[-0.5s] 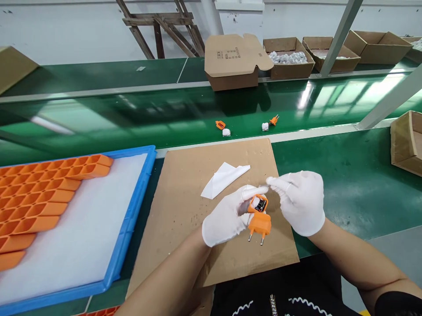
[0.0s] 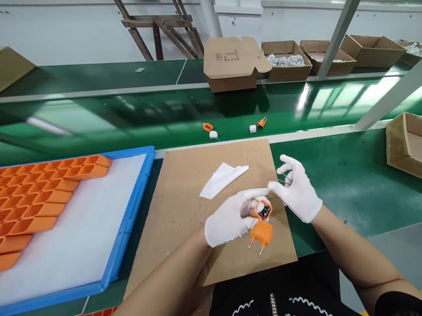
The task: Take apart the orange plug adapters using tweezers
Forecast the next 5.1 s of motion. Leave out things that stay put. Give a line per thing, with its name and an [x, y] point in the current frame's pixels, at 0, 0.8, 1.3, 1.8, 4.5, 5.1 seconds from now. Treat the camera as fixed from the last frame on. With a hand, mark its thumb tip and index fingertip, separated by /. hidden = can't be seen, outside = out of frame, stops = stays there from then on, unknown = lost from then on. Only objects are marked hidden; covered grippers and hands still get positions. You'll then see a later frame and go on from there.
metal tweezers: [282, 179] [279, 185] [278, 179] [280, 182] hidden [254, 162]
orange plug adapter with open casing: [262, 224] [260, 204] [259, 206] [268, 219] [183, 131] [183, 131]
orange adapter shell: [96, 171] [96, 171] [96, 171] [96, 171] [96, 171] [107, 169]
orange plug with wired circuit board: [259, 125] [259, 125] [259, 125] [259, 125] hidden [240, 177]
left hand: [261, 223]/[269, 194] [259, 207]/[262, 184] [258, 208]/[261, 184] [266, 217]/[270, 199] unknown
right hand: [266, 182]/[280, 160] [280, 187]/[267, 186] [276, 178]/[271, 177] [256, 197]/[263, 172] unknown

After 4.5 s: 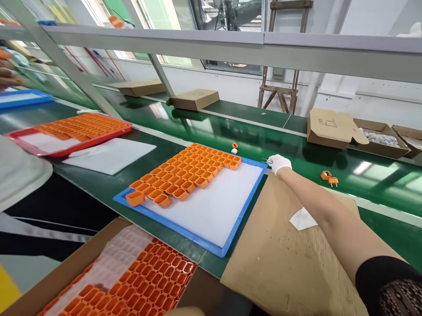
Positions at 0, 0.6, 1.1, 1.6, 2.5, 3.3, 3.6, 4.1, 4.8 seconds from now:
metal tweezers: hidden [372, 222] [394, 259] [381, 265] [392, 259] [420, 278] [417, 287] [392, 293] [396, 290]
orange adapter shell: [233, 164] [259, 172] [304, 186] [343, 240] [341, 231] [354, 242] [355, 247] [354, 250] [358, 252]
orange plug with wired circuit board: hidden [348, 226] [367, 256] [360, 248] [369, 248] [388, 251] [389, 255] [374, 258] [379, 259]

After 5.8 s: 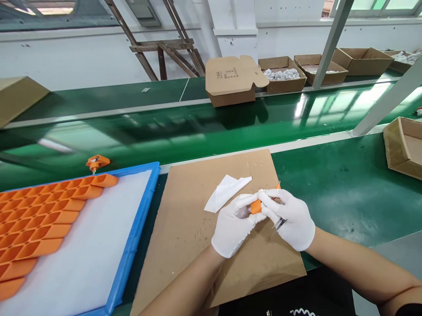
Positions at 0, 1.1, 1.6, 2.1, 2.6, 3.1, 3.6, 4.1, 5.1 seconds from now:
metal tweezers: [279, 224] [288, 206] [278, 243] [284, 221] [309, 190] [272, 201] [269, 208] [268, 208] [267, 213]
orange adapter shell: [256, 206] [262, 217] [263, 220] [254, 214] [254, 215] [249, 219] [252, 219] [253, 219] [254, 222]
orange plug with wired circuit board: [274, 195] [271, 221] [268, 239] [267, 213] [266, 228] [261, 235] [263, 233] [264, 232] [266, 231]
left hand: [265, 217]/[260, 198] [265, 228]/[267, 207] [268, 222]/[269, 205] [257, 213]/[263, 199] [265, 227]/[268, 207] [259, 236]/[262, 227] [257, 237]/[259, 226] [256, 233]/[259, 227] [252, 232]/[256, 224]
right hand: [269, 207]/[255, 197] [263, 215]/[266, 223] [258, 229]/[254, 233] [262, 214]/[260, 209] [301, 180]/[287, 200] [273, 205]/[263, 189] [284, 206]/[266, 203] [286, 208]/[265, 204] [285, 212]/[268, 211]

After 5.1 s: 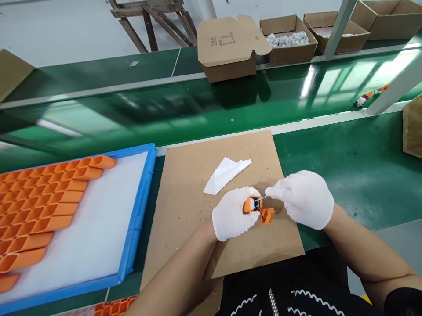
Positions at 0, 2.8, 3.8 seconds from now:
metal tweezers: [266, 197] [300, 120] [279, 176]
orange adapter shell: [252, 205] [239, 121] [239, 121]
orange plug with wired circuit board: [265, 213] [252, 119] [252, 119]
orange adapter shell: hidden [239, 178] [250, 193]
orange plug with wired circuit board: [365, 98] [289, 139] [266, 199]
left hand: [251, 214]/[255, 207] [252, 173]/[246, 171] [260, 175]/[260, 184]
right hand: [285, 196]/[267, 195] [288, 118]/[286, 119] [265, 179]/[264, 161]

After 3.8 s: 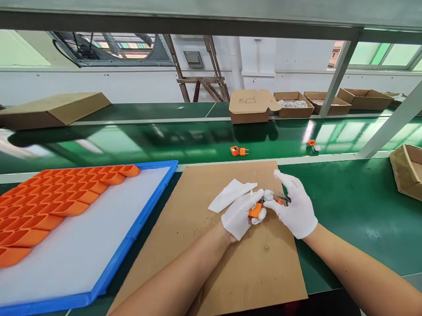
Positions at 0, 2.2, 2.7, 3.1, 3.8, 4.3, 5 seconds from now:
metal tweezers: [282, 197] [300, 208] hidden hidden [295, 217] [298, 211] [299, 221]
orange adapter shell: [255, 210] [262, 196] [265, 202] [266, 204] [268, 204] [268, 211] [263, 214]
orange plug with wired circuit board: [273, 197] [284, 188] hidden hidden [283, 197] [281, 197] [275, 203]
left hand: [266, 192]/[265, 203] [263, 196]/[268, 187] [269, 205]/[273, 190] [271, 210]/[275, 193] [275, 208]/[278, 193] [275, 202]/[278, 217] [271, 198]/[273, 215]
right hand: [269, 199]/[270, 182] [284, 201]/[281, 183] unknown

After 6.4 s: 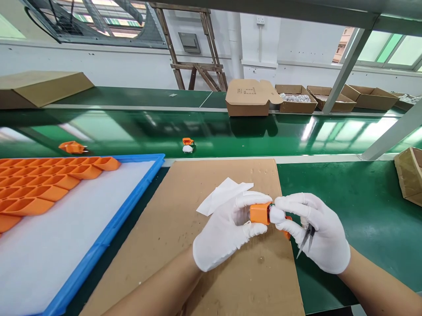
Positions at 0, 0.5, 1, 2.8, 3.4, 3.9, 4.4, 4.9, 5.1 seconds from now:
metal tweezers: [307, 239] [297, 244] [292, 257] hidden [289, 219] [302, 204] [298, 237] [315, 217] [316, 226]
orange adapter shell: [260, 213] [262, 215] [265, 213] [276, 233] [266, 215] [269, 217] [269, 215] [264, 217] [259, 213]
orange plug with wired circuit board: [282, 220] [282, 220] [278, 220] hidden [284, 218] [290, 223] [286, 211] [289, 201] [291, 205]
left hand: [270, 227]/[272, 203] [272, 229]/[274, 207] [278, 225]/[275, 203] [284, 239]/[291, 214] [261, 219]/[274, 204] [278, 226]/[286, 210] [276, 229]/[282, 201] [270, 232]/[273, 208] [264, 223]/[267, 203]
right hand: [282, 221]/[278, 202] [281, 217]/[273, 209] [286, 228]/[270, 204] unknown

